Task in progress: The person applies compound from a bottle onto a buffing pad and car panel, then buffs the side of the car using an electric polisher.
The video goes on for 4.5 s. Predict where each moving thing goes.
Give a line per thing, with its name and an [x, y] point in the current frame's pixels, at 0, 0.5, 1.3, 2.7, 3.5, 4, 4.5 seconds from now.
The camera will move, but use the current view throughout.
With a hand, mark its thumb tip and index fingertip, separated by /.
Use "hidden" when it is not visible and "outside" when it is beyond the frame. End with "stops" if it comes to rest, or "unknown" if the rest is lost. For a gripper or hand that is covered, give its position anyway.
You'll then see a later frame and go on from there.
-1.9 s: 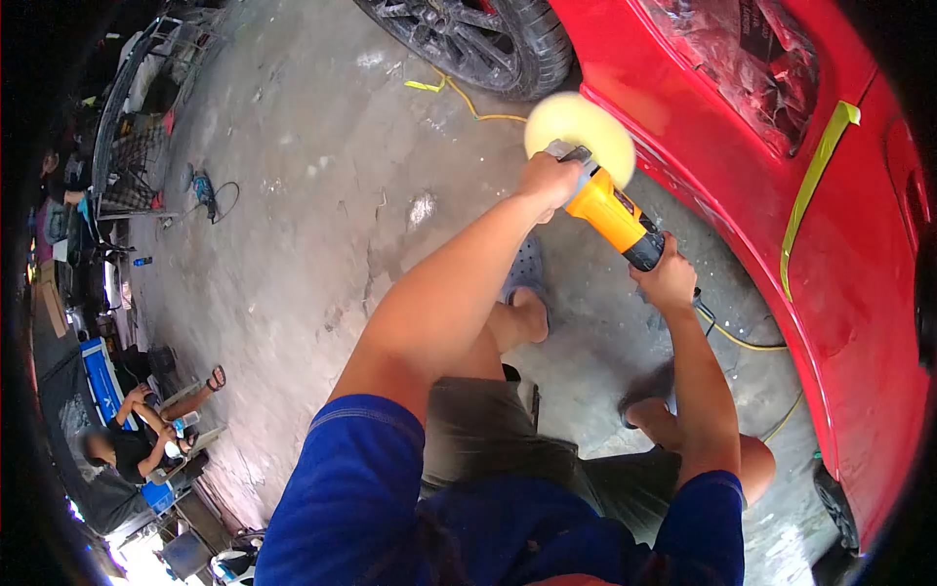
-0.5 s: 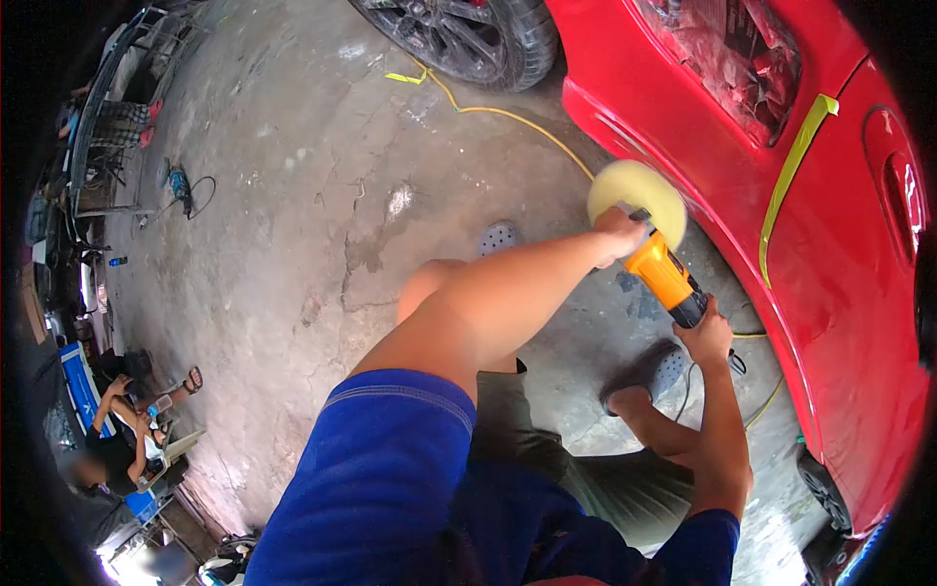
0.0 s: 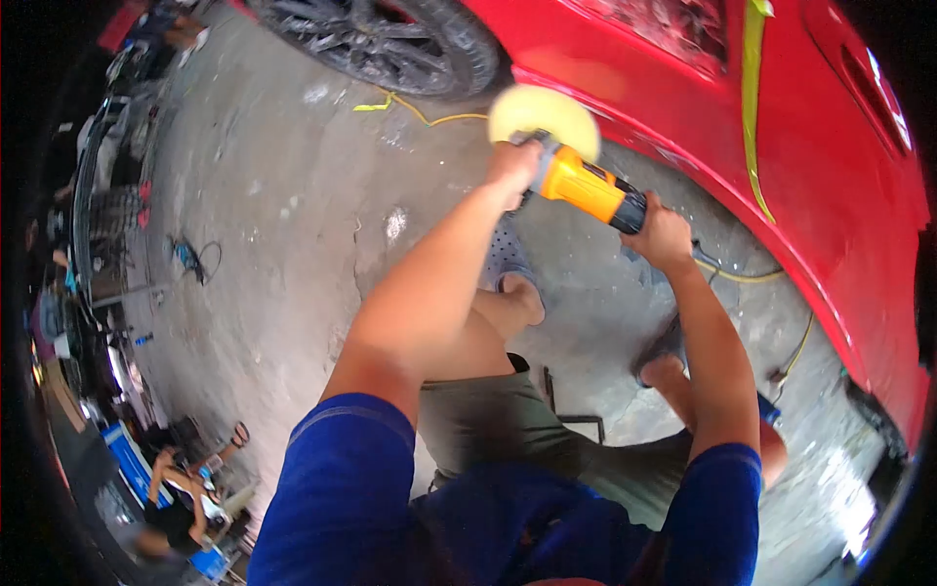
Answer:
orange electric polisher with yellow pad: [568, 174] [656, 226] [676, 235] [626, 206] [698, 250] [724, 270] [558, 162]
left hand: [540, 143]/[539, 153] [628, 189]/[626, 198] [653, 205]/[647, 221] [594, 173]/[593, 182] [668, 219]/[667, 231] [701, 240]/[695, 253] [515, 121]/[522, 134]
right hand: [629, 236]/[647, 197] [709, 295]/[731, 261] [727, 296]/[744, 261] [678, 260]/[693, 230] [750, 307]/[764, 272] [766, 334]/[784, 298] [626, 219]/[640, 188]

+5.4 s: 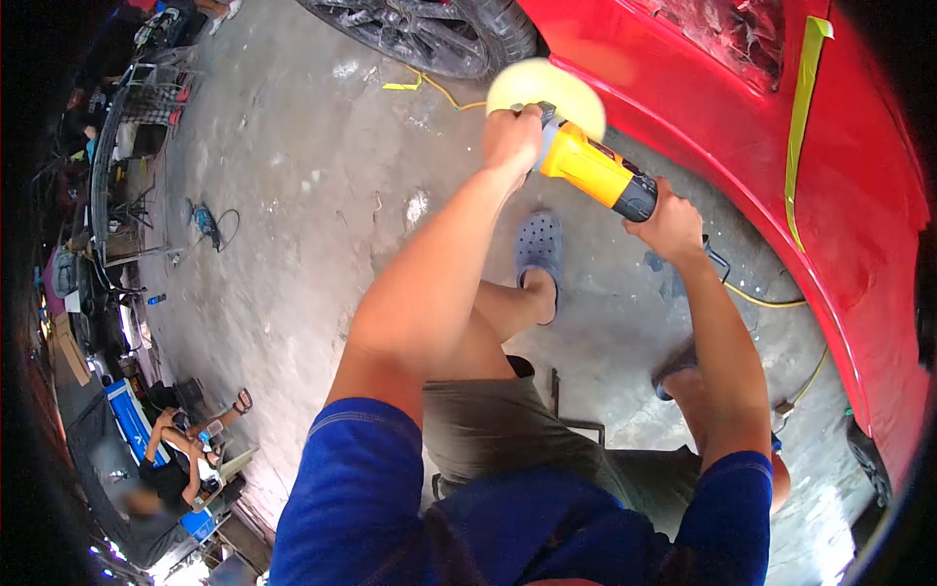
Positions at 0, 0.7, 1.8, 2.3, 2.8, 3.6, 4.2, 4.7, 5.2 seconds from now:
orange electric polisher with yellow pad: [574, 155] [580, 164] [616, 190] [640, 204] [651, 215] [597, 172] [581, 160] [623, 194] [730, 268]
left hand: [530, 110]/[530, 123] [538, 122]/[538, 141] [578, 158]/[569, 165] [604, 182]/[598, 191] [620, 195]/[615, 203] [559, 134]/[556, 151] [538, 121]/[535, 139] [586, 143]/[583, 156] [757, 250]/[741, 220]
right hand: [633, 224]/[656, 182] [637, 228]/[658, 192] [672, 243]/[688, 205] [696, 262]/[713, 219] [706, 273]/[723, 233] [659, 233]/[678, 192] [639, 223]/[659, 184] [669, 265]/[694, 227] [733, 360]/[752, 334]

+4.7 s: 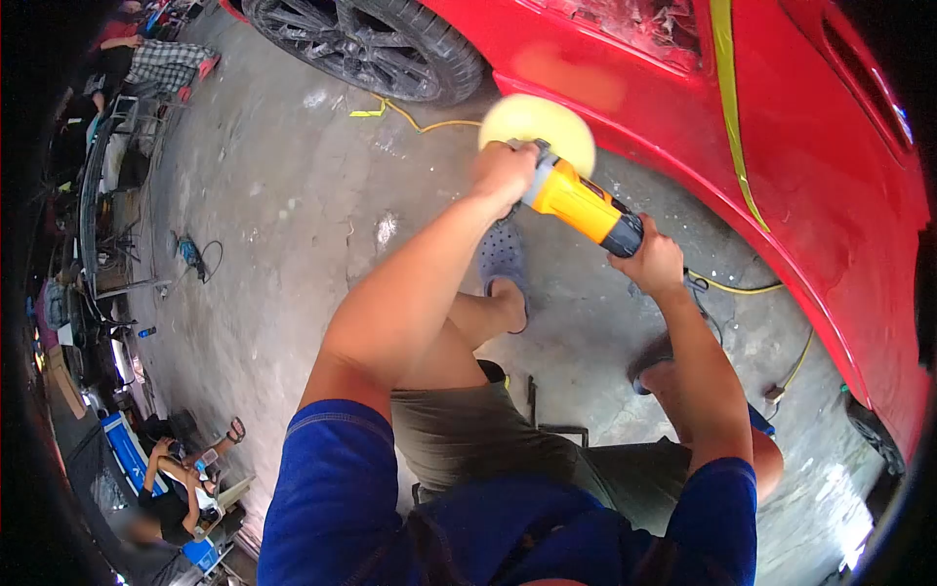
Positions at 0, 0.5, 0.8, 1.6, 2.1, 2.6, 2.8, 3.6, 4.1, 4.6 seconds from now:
orange electric polisher with yellow pad: [565, 193] [674, 249] [653, 262] [744, 311] [730, 294] [711, 272] [735, 288] [744, 296] [773, 320] [795, 351]
left hand: [525, 150]/[524, 163] [695, 226]/[675, 199] [665, 245]/[665, 218] [762, 292]/[766, 268] [747, 278]/[750, 251] [726, 251]/[723, 214] [746, 267]/[743, 230] [756, 269]/[759, 230] [788, 297]/[791, 267] [818, 331]/[821, 311]
right hand: [618, 257]/[641, 217] [693, 342]/[713, 315] [666, 358]/[688, 331] [733, 397]/[752, 383] [722, 383]/[741, 369] [711, 361]/[728, 344] [727, 374]/[744, 355] [735, 380]/[748, 365] [756, 402]/[769, 387] [776, 427]/[785, 414]

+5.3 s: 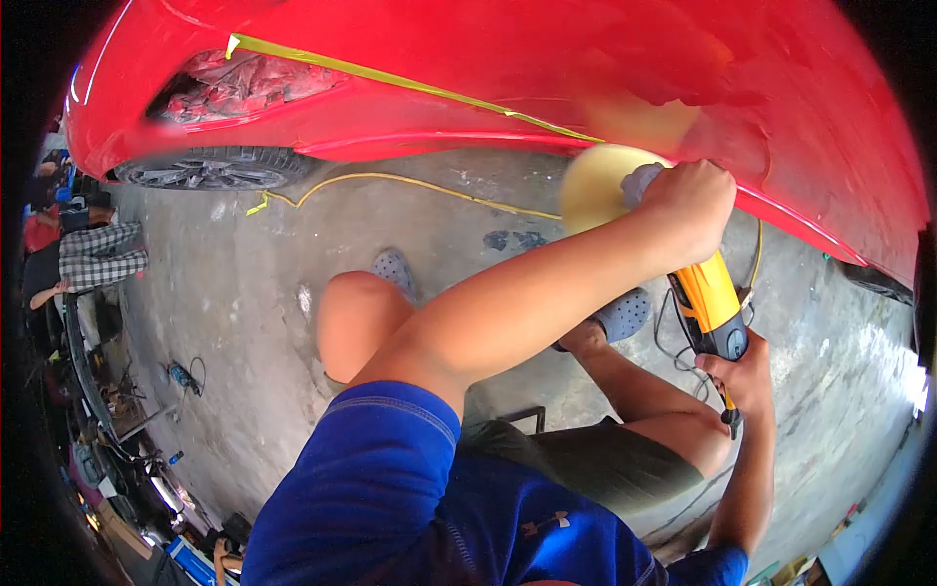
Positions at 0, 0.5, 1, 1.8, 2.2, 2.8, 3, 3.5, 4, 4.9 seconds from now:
orange electric polisher with yellow pad: [685, 261] [684, 262] [524, 311] [720, 291] [732, 289] [697, 275] [723, 284] [735, 296] [449, 274] [327, 224]
left hand: [702, 224]/[701, 206] [702, 226]/[699, 213] [515, 292]/[486, 276] [749, 265]/[749, 244] [762, 263]/[763, 245] [711, 241]/[711, 206] [737, 254]/[741, 217] [761, 266]/[761, 257] [417, 239]/[425, 269] [290, 212]/[303, 222]
right hand: [703, 360]/[719, 345] [698, 360]/[713, 341] [574, 380]/[603, 333] [708, 373]/[726, 357] [722, 368]/[737, 356] [695, 362]/[716, 341] [713, 368]/[733, 349] [724, 373]/[736, 362] [528, 326]/[547, 265] [395, 249]/[403, 200]

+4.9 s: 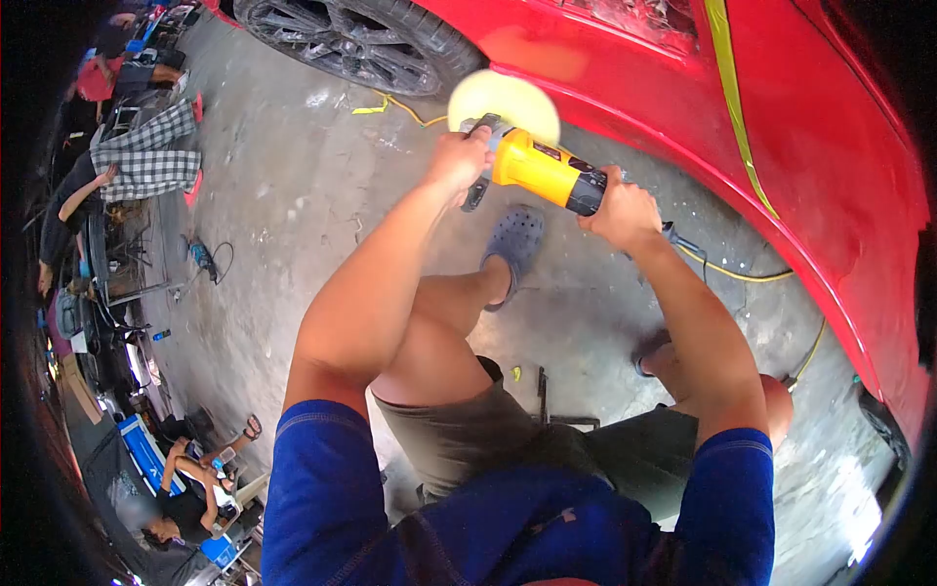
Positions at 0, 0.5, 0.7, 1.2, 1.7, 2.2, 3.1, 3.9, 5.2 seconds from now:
orange electric polisher with yellow pad: [524, 160] [680, 242] [742, 294] [756, 306] [596, 193] [539, 166] [534, 168] [696, 249] [696, 257]
left hand: [488, 125]/[492, 143] [648, 215]/[640, 236] [718, 268]/[707, 288] [725, 281]/[714, 295] [562, 160]/[566, 177] [504, 133]/[509, 146] [506, 135]/[507, 149] [672, 223]/[661, 222] [698, 235]/[692, 239]
right hand: [589, 220]/[612, 177] [736, 306]/[755, 263] [781, 361]/[803, 326] [787, 375]/[813, 336] [662, 249]/[681, 208] [611, 217]/[631, 174] [599, 219]/[619, 178] [746, 310]/[765, 270] [729, 312]/[752, 280]

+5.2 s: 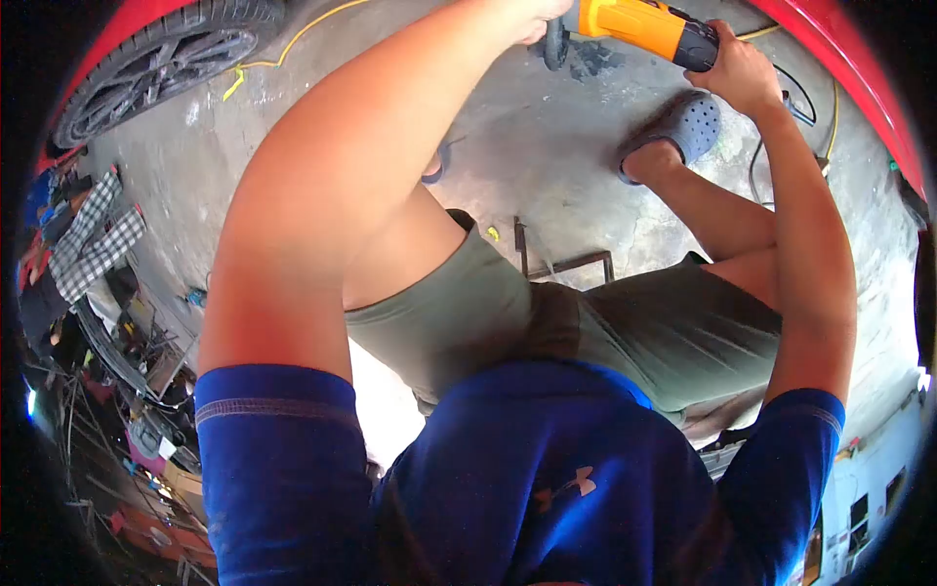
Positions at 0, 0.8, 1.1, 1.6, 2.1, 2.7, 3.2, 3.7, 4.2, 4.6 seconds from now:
orange electric polisher with yellow pad: [606, 13] [648, 35] [626, 25] [583, 15] [704, 42] [428, 5] outside [728, 47] [659, 20] [622, 10]
left hand: outside outside/[626, 1] outside outside [669, 2]/[672, 30] outside/[375, 15] outside/[407, 2] [692, 23]/[687, 41] [626, 6]/[615, 8] outside/[577, 8]
right hand: [695, 72]/[709, 24] [725, 84]/[734, 50] [709, 79]/[717, 43] [689, 71]/[702, 33] [792, 127]/[803, 72] [560, 21]/outside [585, 26]/outside [817, 129]/[823, 75] [768, 91]/[771, 33] [736, 75]/[735, 15]

